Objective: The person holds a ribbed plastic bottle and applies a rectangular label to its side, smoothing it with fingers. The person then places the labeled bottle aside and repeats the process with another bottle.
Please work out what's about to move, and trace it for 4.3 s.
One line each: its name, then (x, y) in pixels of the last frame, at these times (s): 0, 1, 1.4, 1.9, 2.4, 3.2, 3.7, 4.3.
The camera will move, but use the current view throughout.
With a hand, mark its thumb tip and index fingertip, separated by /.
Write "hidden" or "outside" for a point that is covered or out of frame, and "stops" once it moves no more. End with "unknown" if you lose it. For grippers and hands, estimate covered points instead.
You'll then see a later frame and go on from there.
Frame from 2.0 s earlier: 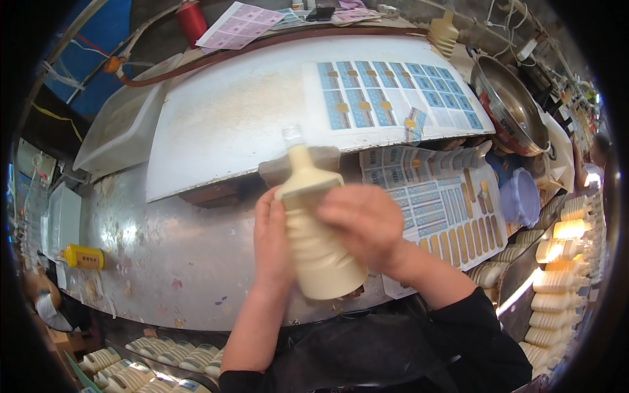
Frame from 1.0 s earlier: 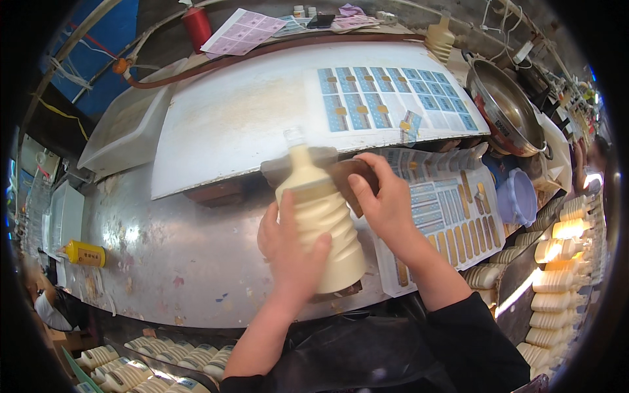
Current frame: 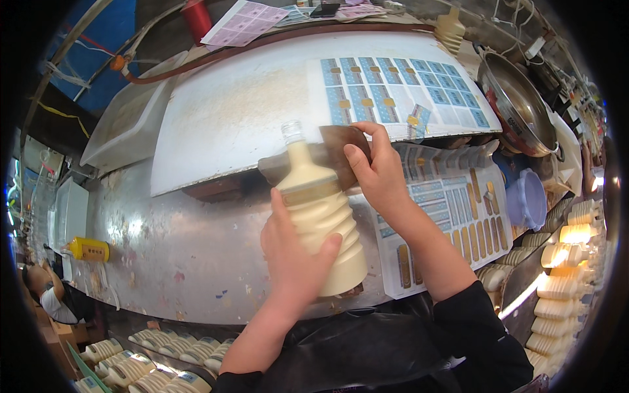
cream ribbed bottle: (318, 218) (321, 226) (321, 223) (321, 216) (319, 220) (319, 220) (318, 219) (322, 202)
brown flat scraper: (342, 154) (293, 160) (271, 163) (343, 163) (376, 179) (362, 219) (356, 181) hidden
left hand: (333, 238)/(274, 193) (344, 237)/(295, 196) (343, 235)/(284, 192) (337, 243)/(278, 190) (281, 196)/(268, 180) (274, 185)/(287, 182) (323, 239)/(278, 192) (324, 244)/(295, 206)
right hand: (349, 147)/(357, 126) (280, 169)/(276, 153) (280, 169)/(278, 148) (347, 157)/(351, 129) (371, 153)/(363, 145) (332, 175)/(323, 172) (357, 173)/(358, 156) (280, 252)/(277, 243)

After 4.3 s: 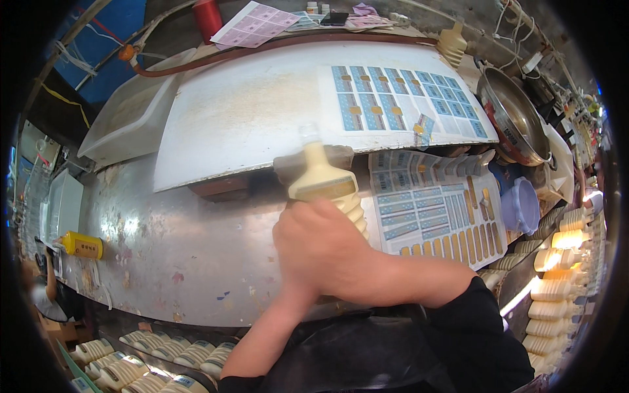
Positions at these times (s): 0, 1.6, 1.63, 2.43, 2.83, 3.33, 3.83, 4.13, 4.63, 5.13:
cream ribbed bottle: (329, 204) (327, 218) (326, 220) (331, 220) (326, 215) stops
brown flat scraper: hidden (431, 211) (429, 220) (396, 270) (380, 291) (379, 291) (379, 292) (390, 286) (379, 299) (383, 297)
blue and gold rectangular label: (424, 130) (414, 162) (409, 173) (350, 276) (340, 263) stops
left hand: (329, 246)/(304, 207) (317, 263)/(283, 227) (317, 263)/(285, 229) (297, 269)/(297, 238) (326, 262)/(294, 237) (323, 263)/(292, 236) (324, 266)/(293, 238) (308, 268)/(292, 237) (314, 271)/(291, 240) (321, 268)/(292, 239)
right hand: (292, 251)/(291, 242) (424, 166)/(419, 168) (422, 172)/(417, 175) (339, 309)/(339, 296) (354, 259)/(358, 236) (352, 260)/(357, 235) (352, 262)/(357, 236) (362, 252)/(356, 232) (354, 266)/(357, 235) (353, 265)/(358, 235)

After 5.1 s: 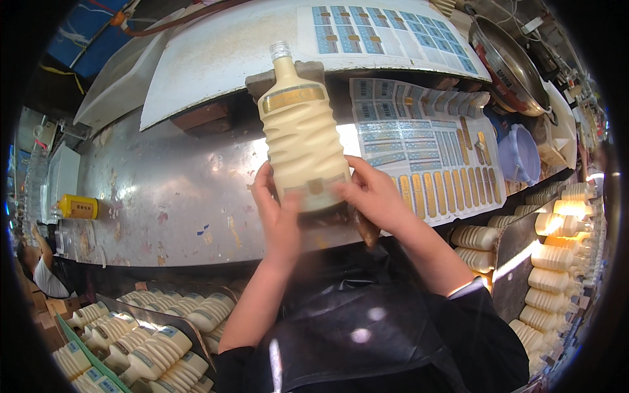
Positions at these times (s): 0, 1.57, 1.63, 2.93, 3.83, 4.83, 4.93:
brown flat scraper: (367, 229) (369, 226) (367, 226) (366, 254) (377, 252) (363, 229) (363, 229)
left hand: (294, 188)/(269, 164) (273, 192)/(267, 163) (276, 192)/(267, 163) (308, 209)/(274, 180) (310, 209)/(275, 179) (288, 193)/(282, 170) (289, 193)/(283, 170)
right hand: (330, 188)/(339, 162) (339, 180)/(337, 160) (338, 182)/(337, 161) (358, 209)/(351, 176) (361, 212)/(350, 176) (334, 183)/(327, 166) (335, 183)/(329, 167)

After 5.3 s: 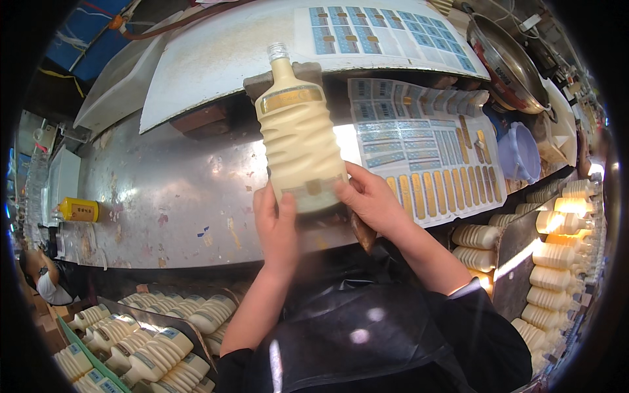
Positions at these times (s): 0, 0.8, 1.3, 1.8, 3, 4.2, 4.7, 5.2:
brown flat scraper: (364, 233) (328, 186) (347, 198) (359, 190) (348, 178) hidden (350, 194) (355, 204)
blue and gold rectangular label: (313, 188) (308, 189) (316, 185) (315, 186) (319, 185) (331, 181) (319, 185) (319, 187)
left hand: (290, 192)/(282, 170) (276, 192)/(274, 172) (296, 184)/(269, 165) (288, 188)/(272, 167) (288, 195)/(277, 170) (301, 202)/(277, 172) (295, 188)/(267, 167) (286, 191)/(270, 170)
right hand: (333, 184)/(327, 169) (342, 187)/(342, 161) (351, 192)/(358, 172) (362, 182)/(365, 168) (360, 182)/(357, 168) (321, 244)/(300, 230) (350, 189)/(355, 169) (358, 191)/(357, 180)

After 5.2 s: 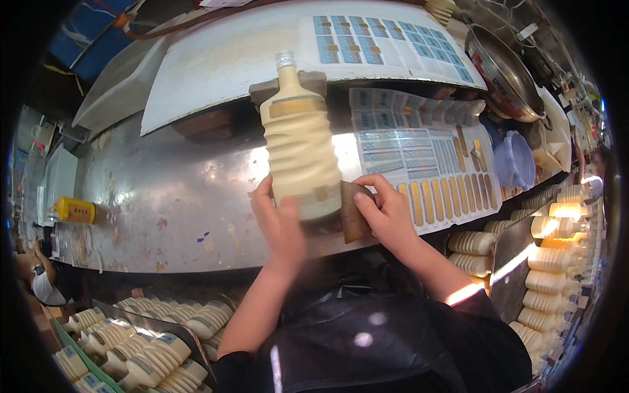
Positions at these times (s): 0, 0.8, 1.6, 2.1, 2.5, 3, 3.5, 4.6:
brown flat scraper: (355, 210) (359, 193) (349, 201) (341, 208) (360, 199) (356, 203) (376, 169) (374, 106)
blue and gold rectangular label: (319, 194) (303, 195) (328, 188) (320, 195) (316, 192) (316, 192) hidden hidden
left hand: (288, 197)/(271, 176) (303, 212)/(266, 178) (305, 204)/(283, 177) (322, 208)/(287, 176) (309, 211)/(273, 180) (305, 212)/(275, 185) (320, 207)/(294, 178) (283, 60)/(274, 57)
right hand: (358, 198)/(356, 187) (364, 193)/(361, 172) (324, 246)/(308, 232) (332, 208)/(334, 186) (365, 188)/(366, 179) (357, 195)/(360, 180) (384, 160)/(383, 141) (381, 96)/(377, 77)

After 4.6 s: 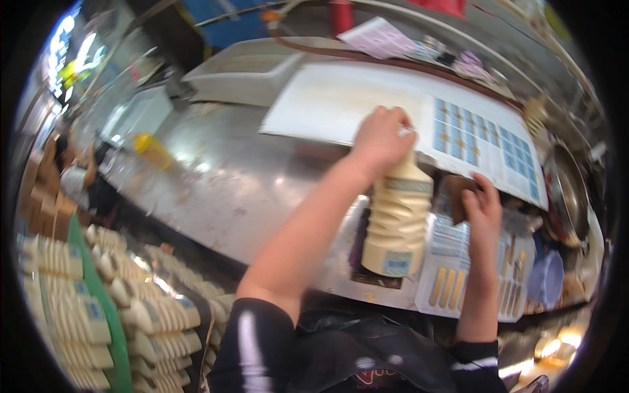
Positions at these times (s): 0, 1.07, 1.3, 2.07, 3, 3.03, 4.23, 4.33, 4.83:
cream ribbed bottle: (399, 211) (221, 142) (241, 114) (249, 105) hidden hidden (253, 97) stops
cream ribbed bottle: hidden hidden hidden hidden (550, 348) (550, 348) (394, 210) (392, 210) (383, 212)
brown flat scraper: (459, 198) (486, 244) (483, 255) (523, 388) (560, 349) (560, 348) (424, 258) (445, 257) hidden
left hand: (410, 134)/(403, 127) (198, 102)/(189, 105) (224, 80)/(216, 81) (233, 64)/(228, 55) (323, 106)/(329, 100) (328, 110)/(333, 103) (401, 229)/(373, 179) (396, 232)/(366, 180) (381, 236)/(355, 190)
right hand: (467, 192)/(470, 175) (496, 237)/(494, 223) (493, 249)/(493, 237) unknown

